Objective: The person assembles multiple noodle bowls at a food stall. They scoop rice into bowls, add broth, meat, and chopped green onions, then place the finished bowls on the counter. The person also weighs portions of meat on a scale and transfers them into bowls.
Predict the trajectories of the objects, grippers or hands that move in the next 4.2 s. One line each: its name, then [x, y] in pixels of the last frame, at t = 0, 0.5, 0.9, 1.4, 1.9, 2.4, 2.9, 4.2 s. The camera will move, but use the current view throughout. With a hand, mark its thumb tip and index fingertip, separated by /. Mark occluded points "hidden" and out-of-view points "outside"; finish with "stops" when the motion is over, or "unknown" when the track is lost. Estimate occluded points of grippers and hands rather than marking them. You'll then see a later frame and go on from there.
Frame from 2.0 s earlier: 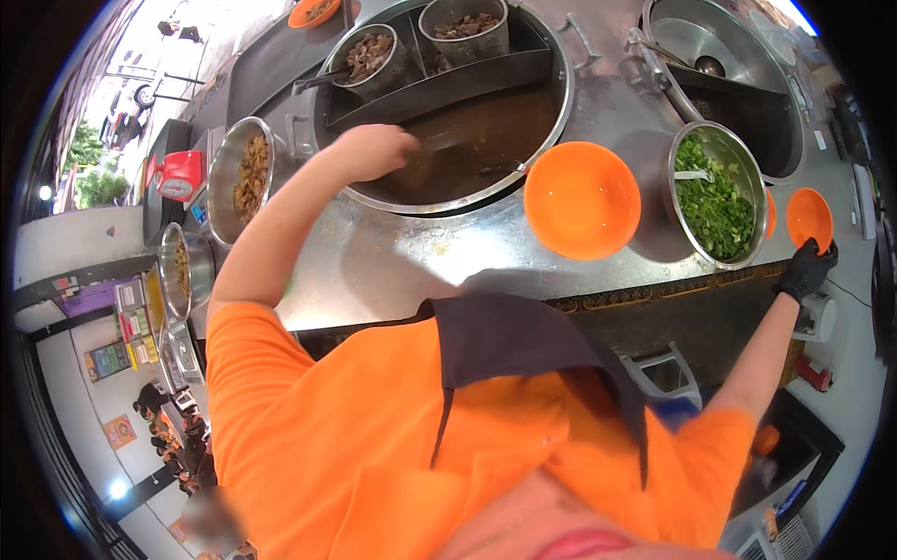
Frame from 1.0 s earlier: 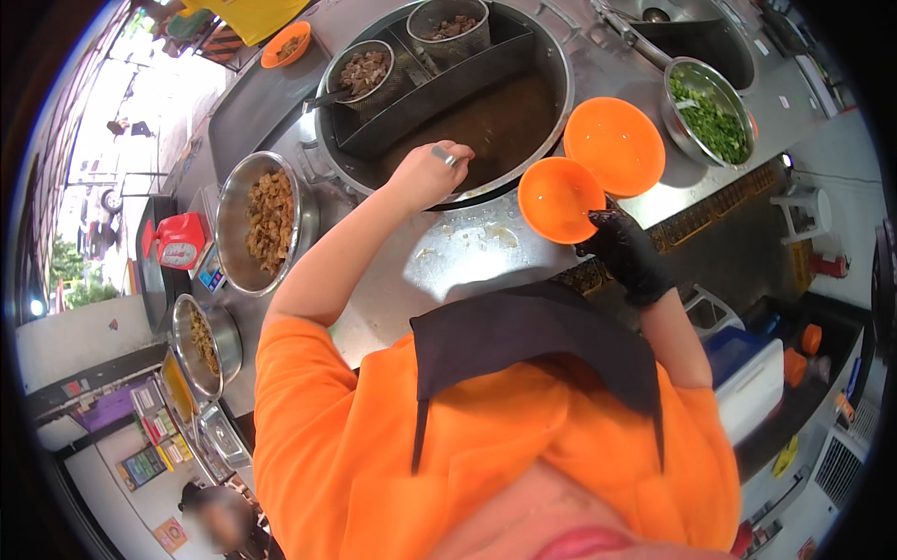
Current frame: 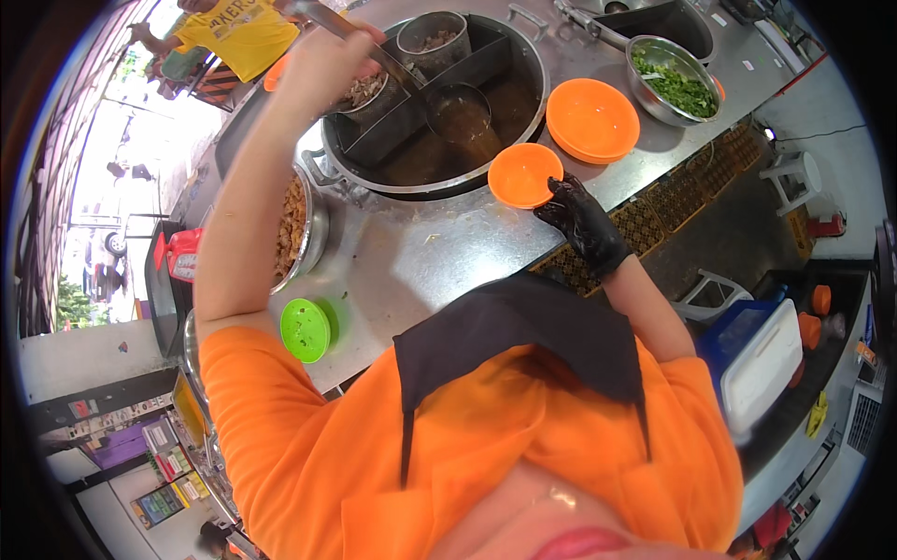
small orange soup bowl: [526, 175] [484, 114] [477, 97] [487, 96] [500, 107] [467, 104] [441, 99] [713, 131]
long metal ladle: [406, 81] [363, 44] [316, 55] [302, 106] [397, 160] [330, 168] stops
left hand: [365, 37]/[373, 40] outside [219, 74]/[255, 44] [198, 81]/[222, 73] [432, 179]/[431, 175] [354, 163]/[378, 157] [260, 115]/[264, 107] [638, 73]/[636, 70]
right hand: [554, 180]/[543, 169] [507, 117]/[505, 108] [497, 97]/[497, 86] [520, 103]/[518, 99] [530, 116]/[524, 111] [497, 112]/[492, 103] [472, 102]/[467, 97] [737, 153]/[727, 140]

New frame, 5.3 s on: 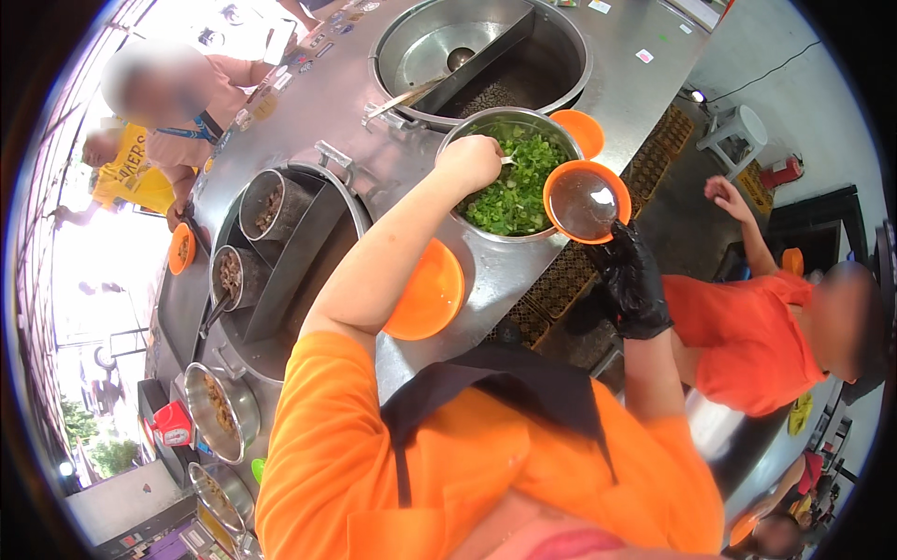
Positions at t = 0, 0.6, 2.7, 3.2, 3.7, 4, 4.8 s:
small orange soup bowl: [586, 202] [579, 196] [194, 300] [187, 306] hidden hidden hidden
small metal spoon: [505, 161] [497, 138] [485, 176] [485, 176] [485, 176] hidden hidden
blue cooler with white lid: [712, 420] [712, 420] [712, 420] [712, 420] [729, 419] [753, 408] [728, 382]
left hand: [492, 159]/[497, 160] [479, 140]/[488, 140] [200, 294]/[178, 280] [128, 245]/[112, 249] [828, 287]/[837, 279] [752, 318]/[757, 315] [763, 320]/[755, 321]
right hand: [620, 228]/[612, 213] [612, 220]/[604, 203] [509, 421]/[511, 410] [614, 441]/[609, 441] [677, 428]/[676, 423] [677, 432]/[676, 424] [675, 459]/[671, 453]

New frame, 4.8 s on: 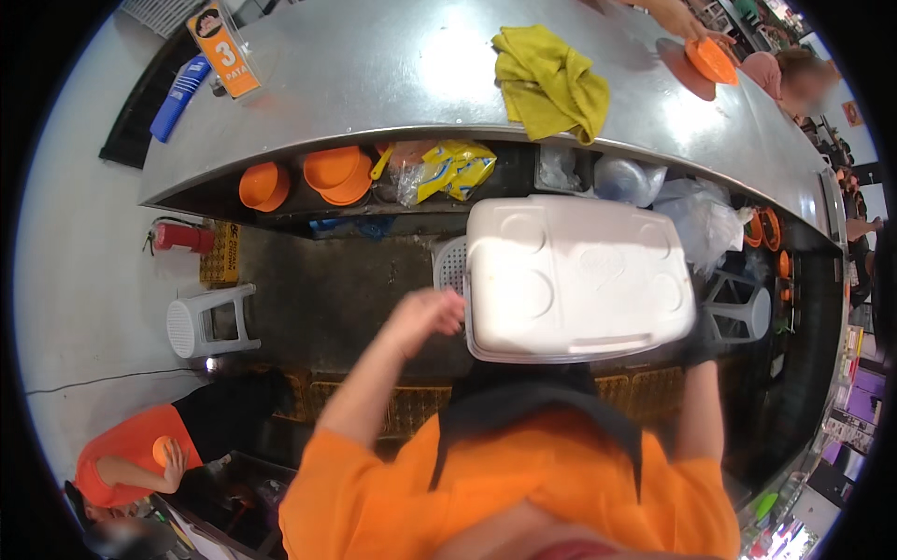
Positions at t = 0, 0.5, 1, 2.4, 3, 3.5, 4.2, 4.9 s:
blue cooler with white lid: [577, 280] [560, 270] [558, 272] [579, 282] stops
wide orange bowl: [334, 165] [337, 173] [339, 166] [733, 267] [654, 256] [628, 241] stops
yellow rice scoop: hidden [498, 252] [498, 252] [507, 259] [545, 260] [578, 275] [609, 289] [624, 296]
left hand: [452, 293]/[456, 291] [363, 176]/[355, 171] [344, 150]/[331, 144] [484, 279]/[476, 279] [521, 285]/[507, 260] [564, 297]/[549, 280] [592, 312]/[586, 313] [607, 316]/[597, 312]
right hand: [696, 295]/[681, 287] [693, 232]/[715, 195] [662, 224]/[686, 183] [744, 286]/[740, 254] [664, 267]/[665, 252] [641, 255]/[630, 231] stops

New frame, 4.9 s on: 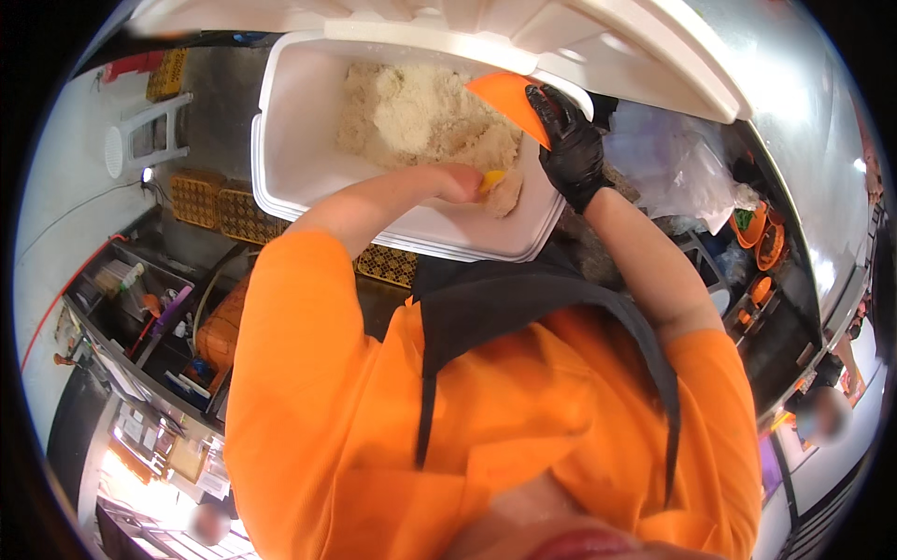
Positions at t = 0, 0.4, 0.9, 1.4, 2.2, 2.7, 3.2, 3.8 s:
wide orange bowl: [512, 104] [505, 97] [494, 90] [485, 93] [507, 99] [510, 99] [509, 99] [498, 104]
yellow rice scoop: [491, 182] [428, 187] hidden hidden [489, 132] [500, 147] [486, 162] [441, 176]
left hand: [480, 198]/[476, 188] [419, 229]/[424, 213] unknown
right hand: [547, 134]/[525, 91] [545, 126]/[522, 81] [525, 116]/[510, 75] [521, 115]/[501, 79] [541, 127]/[524, 83] [542, 127]/[525, 85] [546, 128]/[524, 86] [532, 129]/[526, 84]

